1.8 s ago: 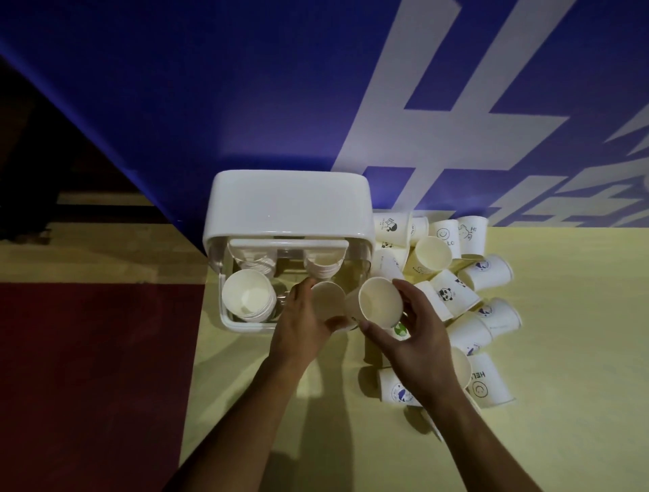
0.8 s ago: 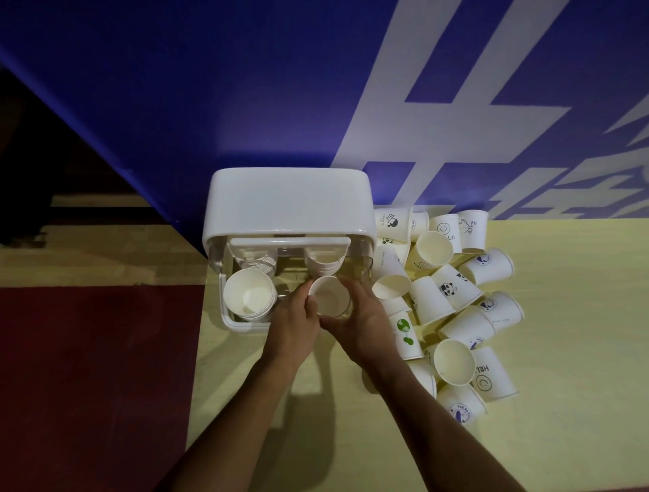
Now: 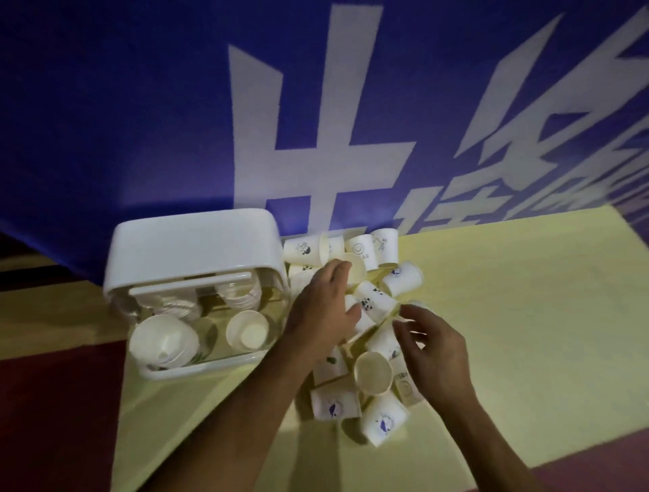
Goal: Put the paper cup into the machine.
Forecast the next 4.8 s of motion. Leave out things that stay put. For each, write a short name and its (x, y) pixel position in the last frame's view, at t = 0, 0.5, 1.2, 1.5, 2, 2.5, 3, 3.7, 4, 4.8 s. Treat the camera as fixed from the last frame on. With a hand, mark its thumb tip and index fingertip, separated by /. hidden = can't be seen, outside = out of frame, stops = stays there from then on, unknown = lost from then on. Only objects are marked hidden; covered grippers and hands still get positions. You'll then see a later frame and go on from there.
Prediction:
white paper cup: (352, 270) (348, 266) (334, 290) (289, 306) (229, 325) (246, 329) (247, 332) hidden hidden hidden
white paper cup with blue logo: (416, 310) (416, 310) (428, 306) (404, 277) (298, 313) (295, 321) (278, 320) (241, 327) (248, 331) (247, 331)
left hand: (361, 298)/(348, 257) (364, 278)/(343, 255) (368, 294)/(328, 264) (323, 312)/(281, 285) (247, 337)/(211, 301) (256, 341)/(229, 308) (258, 345)/(228, 312) (221, 326)/(230, 304) (230, 345)/(232, 323) (345, 288)/(337, 260)
right hand: (397, 326)/(397, 311) (445, 330)/(452, 332) (427, 288)/(428, 304) (397, 291)/(408, 256) (283, 336)/(304, 291) (283, 338)/(305, 298) (262, 337)/(285, 297) (222, 344)/(241, 308) (224, 351)/(253, 308) (371, 311)/(380, 284)

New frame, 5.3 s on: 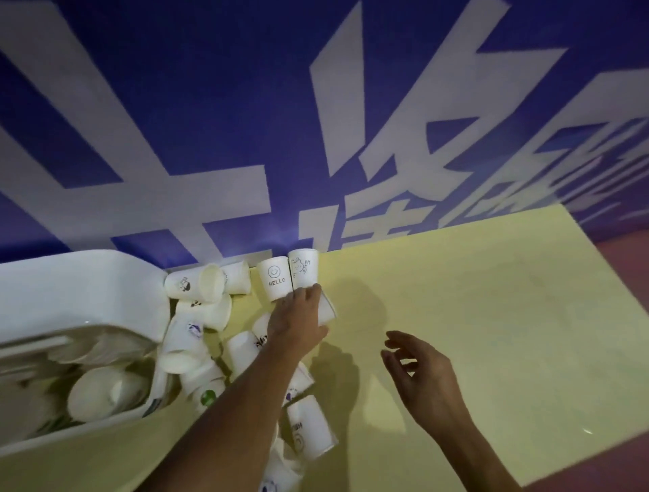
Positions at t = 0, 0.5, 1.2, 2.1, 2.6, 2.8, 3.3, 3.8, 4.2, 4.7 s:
white paper cup with blue logo: (322, 307) (282, 298) (197, 323) (32, 416) (95, 392) (100, 393) hidden hidden hidden hidden
white paper cup with cat drawing: (303, 268) (303, 268) (316, 274) (112, 422) (122, 414) (112, 410) (49, 405) (81, 396) (96, 393) (96, 394)
left hand: (329, 325)/(315, 291) (305, 314)/(266, 279) (216, 331)/(183, 299) (47, 441)/(14, 390) (106, 411)/(79, 370) (112, 412)/(85, 370) outside/(5, 382) (41, 409)/(57, 376) (54, 409)/(70, 377) (149, 381)/(150, 336)
right hand: (385, 355)/(385, 336) (322, 269)/(339, 261) (300, 264)/(316, 255) (82, 452)/(129, 382) (107, 446)/(121, 396) (81, 449)/(117, 388) (7, 445)/(51, 381) (35, 439)/(80, 371) (62, 426)/(104, 365) (196, 403)/(207, 372)

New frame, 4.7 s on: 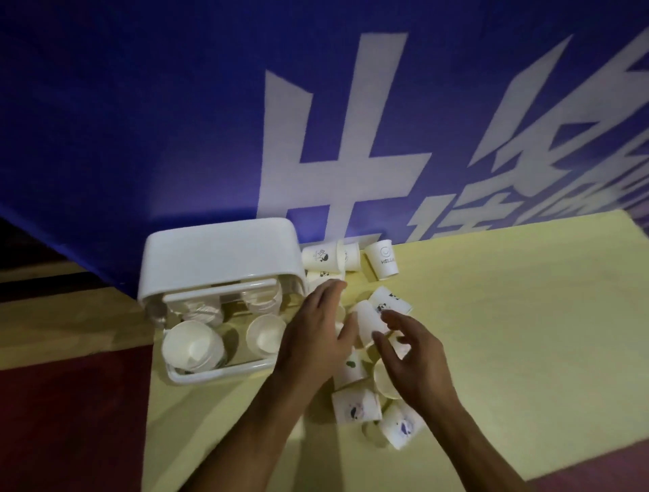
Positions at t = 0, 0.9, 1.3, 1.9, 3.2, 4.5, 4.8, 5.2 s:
white paper cup with HELLO smiley: (381, 259) (394, 254) (411, 284) (377, 306) (260, 331) hidden hidden hidden
white paper cup with blue logo: (408, 339) (408, 339) (408, 339) (425, 324) (321, 329) (264, 335) stops
left hand: (355, 311)/(346, 280) (409, 252)/(382, 247) (437, 301)/(398, 266) (390, 299)/(357, 279) (279, 346)/(247, 313) (244, 340)/(251, 317) (245, 337)/(247, 313) (365, 294)/(355, 258)
right hand: (376, 336)/(381, 313) (489, 333)/(485, 318) (416, 347)/(409, 320) (421, 340)/(422, 307) (317, 345)/(329, 309) (245, 357)/(269, 311) (247, 356)/(274, 306) (368, 332)/(372, 312)

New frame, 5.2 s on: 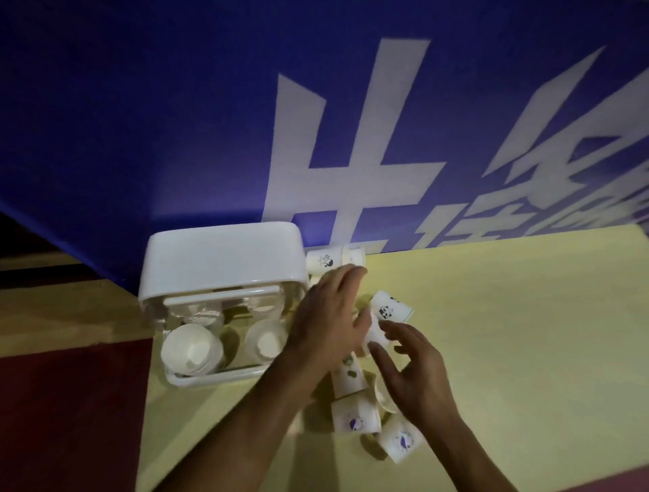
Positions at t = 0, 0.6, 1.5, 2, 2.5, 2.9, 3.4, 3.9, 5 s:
white paper cup with panda print: (324, 261) (343, 260) (358, 298) (254, 348) (260, 340) (269, 341) hidden hidden hidden
white paper cup with panda print: (390, 309) (390, 309) (416, 284) (344, 333) (331, 350) (330, 344) (278, 329) (271, 339) (274, 335)
left hand: (371, 306)/(362, 268) (348, 275)/(342, 249) (385, 316)/(342, 277) (281, 368)/(241, 327) (280, 353)/(248, 318) (289, 354)/(257, 327) (233, 337)/(233, 314) (247, 345)/(255, 316) (363, 279)/(363, 247)
right hand: (372, 345)/(377, 324) (443, 334)/(444, 315) (421, 296)/(439, 266) (332, 353)/(350, 308) (320, 367)/(341, 324) (318, 362)/(338, 320) (257, 353)/(285, 306) (251, 359)/(275, 314) (481, 348)/(477, 335)

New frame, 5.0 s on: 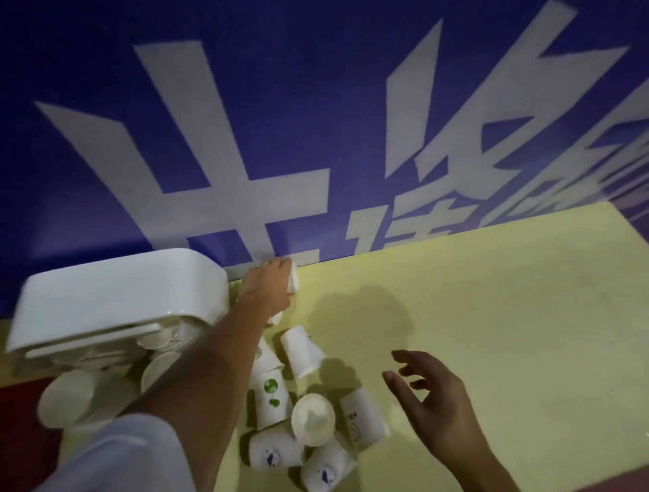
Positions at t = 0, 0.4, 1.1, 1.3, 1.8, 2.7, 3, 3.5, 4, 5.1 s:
white paper cup with blue logo: (288, 276) (295, 276) (242, 313) (203, 339) (76, 413) (173, 377) (168, 378) hidden hidden hidden
white paper cup with blue logo: (301, 351) (301, 351) (302, 345) (306, 333) (229, 380) (219, 393) (187, 383) (167, 373) (173, 373) (158, 379)
white paper cup with panda print: (252, 292) (252, 292) (252, 292) (252, 292) (252, 292) (252, 292) (252, 292) (252, 292) (252, 292) (257, 279)
left hand: (289, 296)/(288, 260) (300, 290)/(294, 259) (257, 318)/(221, 292) (205, 340)/(177, 308) (57, 446)/(37, 395) (176, 402)/(153, 356) (170, 409)/(143, 357) (115, 378)/(128, 355) (134, 380)/(148, 353) (283, 300)/(278, 265)
right hand: (387, 374)/(390, 357) (386, 353)/(389, 333) (296, 362)/(324, 349) (303, 353)/(325, 333) (214, 392)/(245, 345) (191, 410)/(230, 358) (147, 410)/(192, 349) (122, 402)/(155, 352) (140, 402)/(169, 352) (382, 376)/(382, 355)

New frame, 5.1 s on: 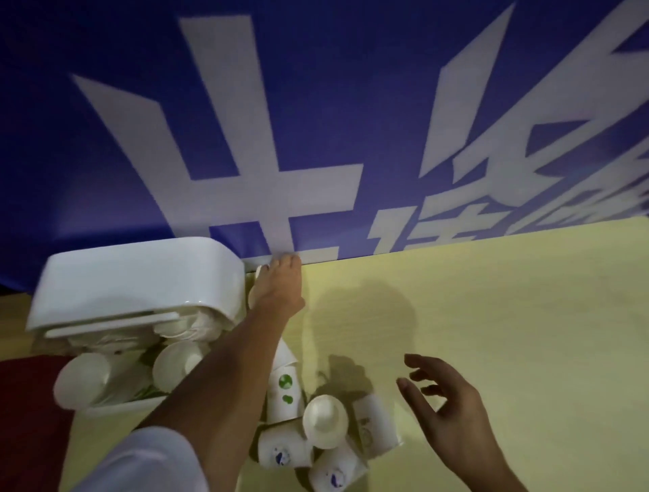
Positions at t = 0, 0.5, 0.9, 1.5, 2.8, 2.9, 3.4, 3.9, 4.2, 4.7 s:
white paper cup with panda print: (274, 274) (320, 258) (220, 317) (151, 367) (179, 365) (178, 367) hidden hidden hidden hidden
white paper cup with blue logo: (264, 299) (264, 299) (264, 299) (275, 296) (224, 384) (214, 379) (158, 367) (177, 367) (177, 366) (173, 374)
left hand: (299, 297)/(295, 261) (337, 274)/(318, 230) (255, 325)/(196, 285) (176, 379)/(130, 337) (196, 386)/(168, 341) (197, 390)/(169, 341) (100, 374)/(116, 346) (142, 372)/(157, 345) (142, 370)/(155, 344) (318, 455)/(307, 378)
right hand: (402, 385)/(403, 363) (392, 347)/(393, 329) (258, 329)/(275, 276) (252, 316)/(274, 279) (185, 413)/(239, 350) (173, 406)/(229, 345) (113, 396)/(164, 335) (142, 391)/(185, 337) (138, 396)/(186, 335) (352, 416)/(369, 383)

